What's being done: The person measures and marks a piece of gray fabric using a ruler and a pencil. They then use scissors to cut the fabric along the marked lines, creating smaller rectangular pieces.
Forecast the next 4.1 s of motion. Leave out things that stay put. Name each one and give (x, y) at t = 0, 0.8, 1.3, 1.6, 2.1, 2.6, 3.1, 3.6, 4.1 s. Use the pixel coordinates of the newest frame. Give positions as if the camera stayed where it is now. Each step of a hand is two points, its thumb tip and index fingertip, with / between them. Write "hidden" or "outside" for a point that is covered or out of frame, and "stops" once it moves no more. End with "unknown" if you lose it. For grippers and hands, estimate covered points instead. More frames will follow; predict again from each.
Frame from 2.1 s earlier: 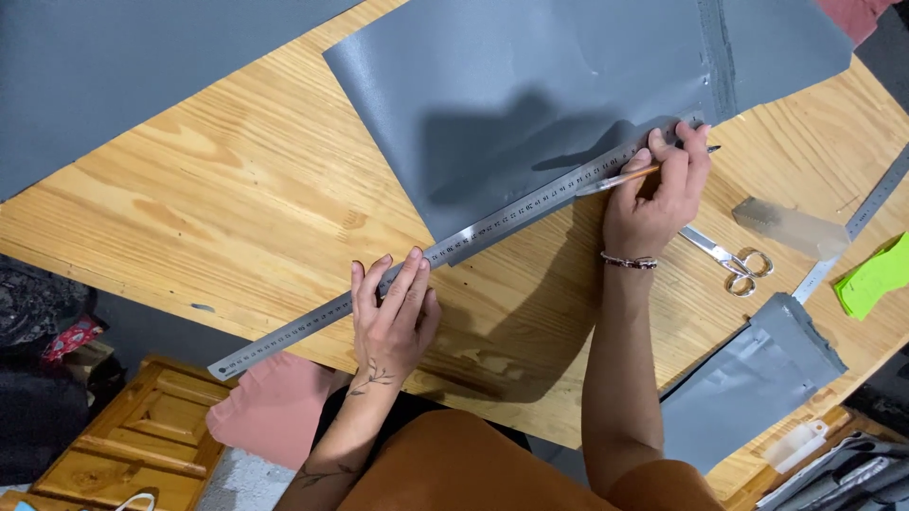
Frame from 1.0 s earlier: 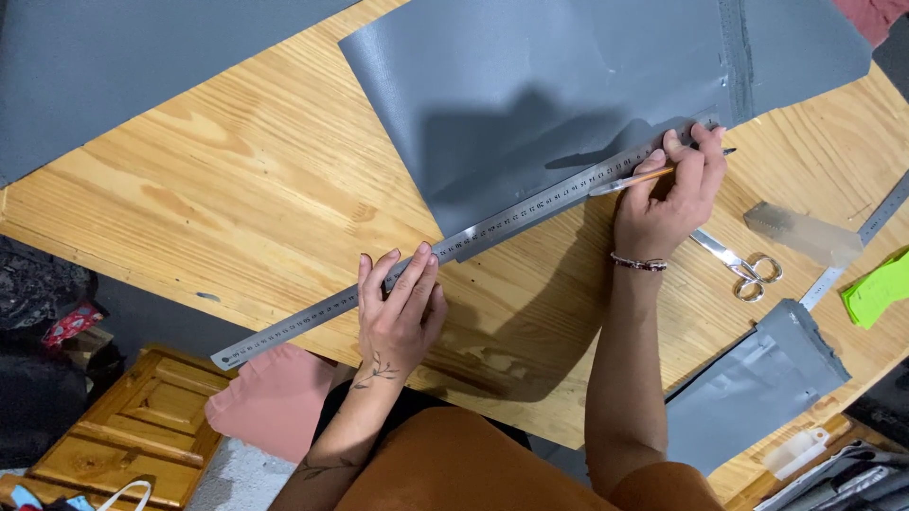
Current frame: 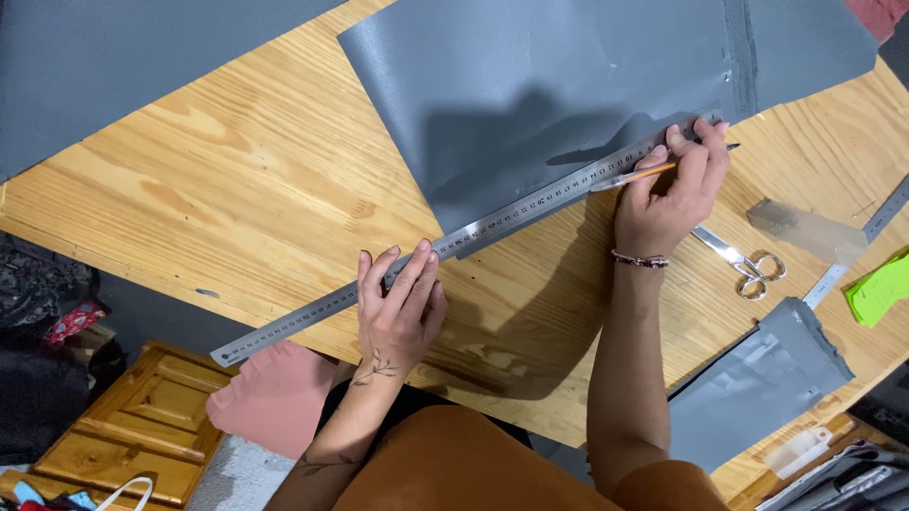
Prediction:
short steel ruler: (473, 234) (477, 220) (530, 216) (528, 213) (526, 219) (477, 223) (483, 262) (519, 4) (686, 10)
orange pen: (659, 168) (676, 189) (773, 167) (788, 163) (773, 182) (665, 250) (632, 269) (644, 276) (681, 228)
left hand: (436, 282)/(435, 255) (677, 131)/(678, 133) (664, 134)/(687, 128) (663, 136)/(689, 128) (665, 154)/(695, 138) (393, 270)/(397, 243) (371, 299)/(379, 281) (526, 11)/(553, 37) outside
right hand: (666, 145)/(668, 136) (699, 145)/(701, 125) (734, 127)/(758, 134) (733, 121)/(754, 121) (749, 136)/(751, 134) (676, 224)/(681, 205) (620, 233)/(634, 209) (634, 240)/(664, 220) (685, 193)/(703, 173)

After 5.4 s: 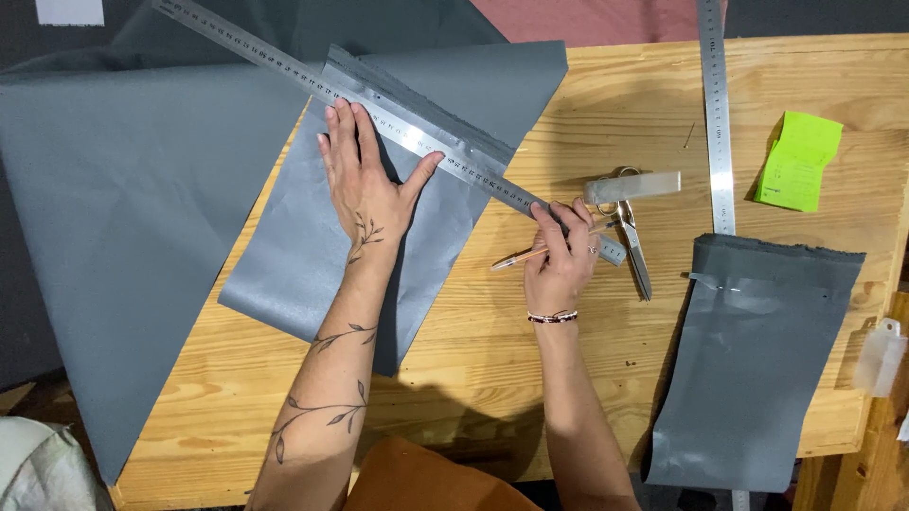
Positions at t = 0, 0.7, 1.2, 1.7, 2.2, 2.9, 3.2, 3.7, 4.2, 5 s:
short steel ruler: (398, 131) (403, 129) (401, 130) (401, 130) (404, 129) (398, 130) (393, 128) (382, 127) (352, 111) (387, 136)
orange pen: (547, 247) (551, 248) (550, 246) (547, 247) (549, 247) (555, 142) (542, 142) (442, 111) (320, 43) (523, 225)
left hand: (444, 156)/(357, 105) (445, 154)/(358, 103) (443, 155)/(358, 104) (443, 154)/(358, 104) (445, 153)/(357, 102) (474, 166)/(353, 104) (474, 164)/(350, 103) (472, 163)/(349, 103) (451, 153)/(348, 103) (439, 163)/(366, 117)
right hand: (547, 224)/(533, 209) (544, 224)/(534, 211) (557, 228)/(537, 206) (556, 231)/(537, 206) (554, 228)/(538, 210) (520, 157)/(524, 156) (517, 159)/(518, 157) (462, 138)/(463, 139) (332, 62)/(329, 65) (522, 208)/(501, 197)

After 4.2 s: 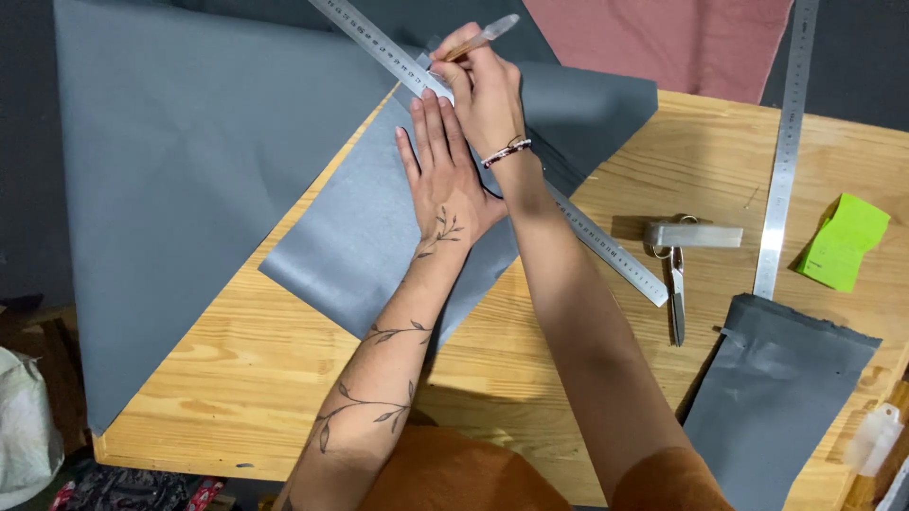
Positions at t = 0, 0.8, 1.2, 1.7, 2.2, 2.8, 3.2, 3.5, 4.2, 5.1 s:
short steel ruler: (457, 111) (482, 137) (481, 134) (515, 243) (836, 401) (840, 364) (860, 381) stops
orange pen: (472, 44) (618, 246) (559, 215) (558, 315) (768, 503) (803, 455) (830, 453) stops
clear tape roll: (696, 236) (696, 236) (696, 236) (696, 236) (696, 236) (696, 236) (696, 236) (696, 236) (893, 240) (859, 227)
folded gray fabric piece: (405, 206) (405, 206) (405, 206) (405, 206) (405, 206) (405, 206) (423, 193) (417, 199) (414, 192) (421, 199)
left hand: (528, 169)/(442, 99) (515, 176)/(459, 118) (475, 293)/(473, 264) (410, 405)/(413, 382) (453, 377)/(453, 350) (470, 367)/(437, 322) (450, 354)/(431, 331) (449, 356)/(430, 331) (443, 348)/(426, 325) (451, 355)/(430, 330)
right hand: (443, 58)/(440, 60) (611, 242)/(584, 225) (558, 229)/(571, 213) (568, 331)/(562, 323) outside (800, 464)/(820, 470) (756, 369)/(774, 360) (708, 256)/(750, 206) (858, 234)/outside (714, 180)/(719, 172)

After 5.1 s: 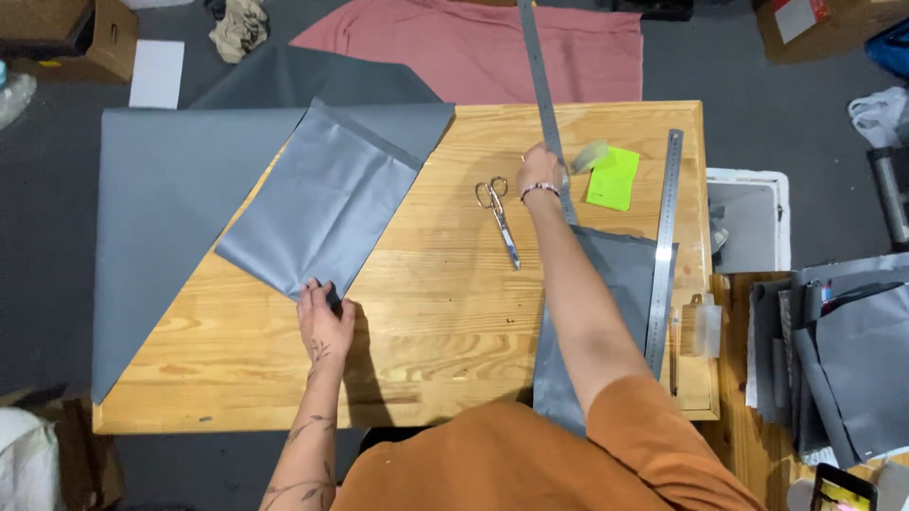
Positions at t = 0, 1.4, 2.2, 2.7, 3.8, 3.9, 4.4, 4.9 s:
metal scissors: (501, 220) (501, 220) (501, 220) (509, 232) (401, 203) (408, 205) (421, 219) (454, 266)
folded gray fabric piece: (322, 203) (324, 206) (320, 236) (319, 244) (304, 237) (300, 234) (298, 237) (303, 231)
large gray fabric sheet: (178, 185) (178, 185) (189, 185) (204, 179) stops
left hand: (346, 301)/(329, 285) (322, 290)/(308, 282) (275, 302)/(269, 291) (269, 317)/(262, 308) (360, 237)/(354, 224) (368, 222)/(370, 205) (374, 228)/(377, 200) (375, 230)/(372, 194)
right hand: (527, 163)/(531, 158) (418, 224)/(417, 191) (432, 168)/(443, 172) (468, 193)/(472, 185) (426, 212)/(430, 206) (425, 211)/(431, 203) (419, 249)/(445, 243) (437, 294)/(461, 298)

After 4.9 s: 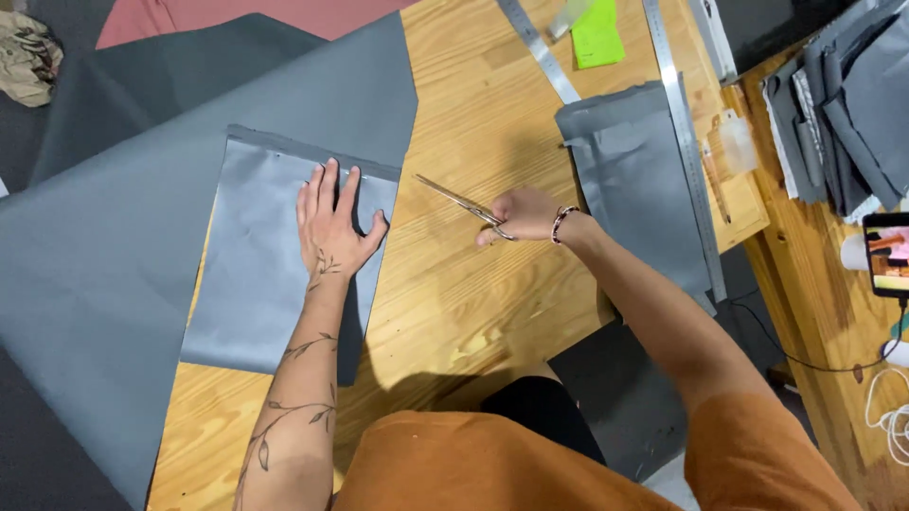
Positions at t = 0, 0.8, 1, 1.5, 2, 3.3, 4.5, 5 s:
metal scissors: (472, 207) (462, 195) (474, 179) (448, 203) (443, 205) stops
right hand: (481, 244)/(503, 235) (467, 222)/(500, 220) (476, 203)/(505, 203) (459, 234)/(484, 220) (449, 237)/(474, 223) stops

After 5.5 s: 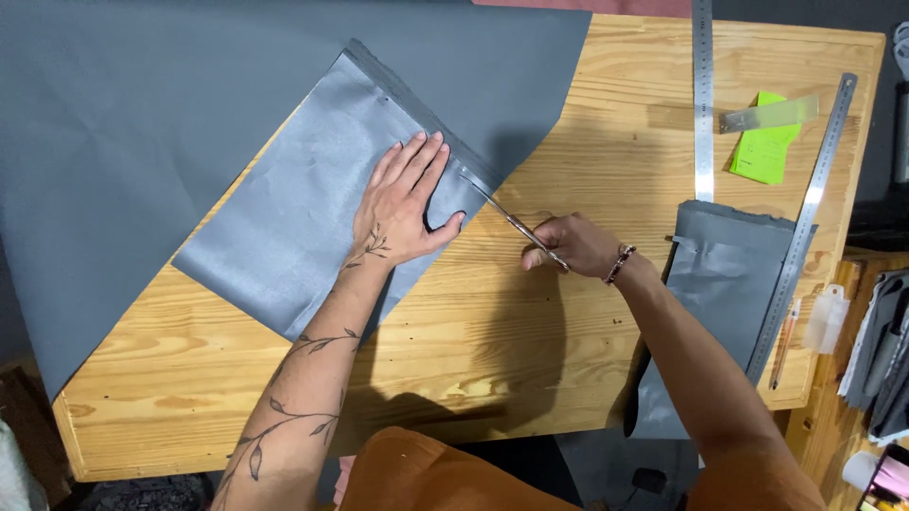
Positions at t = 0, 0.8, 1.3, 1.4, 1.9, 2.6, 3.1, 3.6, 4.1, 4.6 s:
metal scissors: (514, 221) (503, 211) (495, 204) (494, 204) (477, 192) (457, 176) (445, 165) (440, 160) (428, 147) (412, 137)
folded gray fabric piece: (335, 196) (332, 212) (333, 212) (333, 212) (333, 214) (332, 214) (330, 214) (331, 217) stops
left hand: (460, 214)/(449, 147) (390, 131)/(393, 95) (397, 130)/(384, 78) (397, 132)/(384, 81) (393, 133)/(371, 80) (391, 133)/(362, 80) (391, 137)/(363, 82) (375, 152)/(344, 77) (370, 160)/(340, 75) (366, 154)/(326, 74)
right hand: (517, 266)/(548, 262) (506, 252)/(538, 250) (489, 252)/(524, 246) (487, 252)/(521, 248) (475, 234)/(511, 238) (457, 216)/(506, 225) (443, 206)/(494, 212) (440, 204)/(490, 210) (426, 189)/(479, 194) (405, 172)/(465, 171)

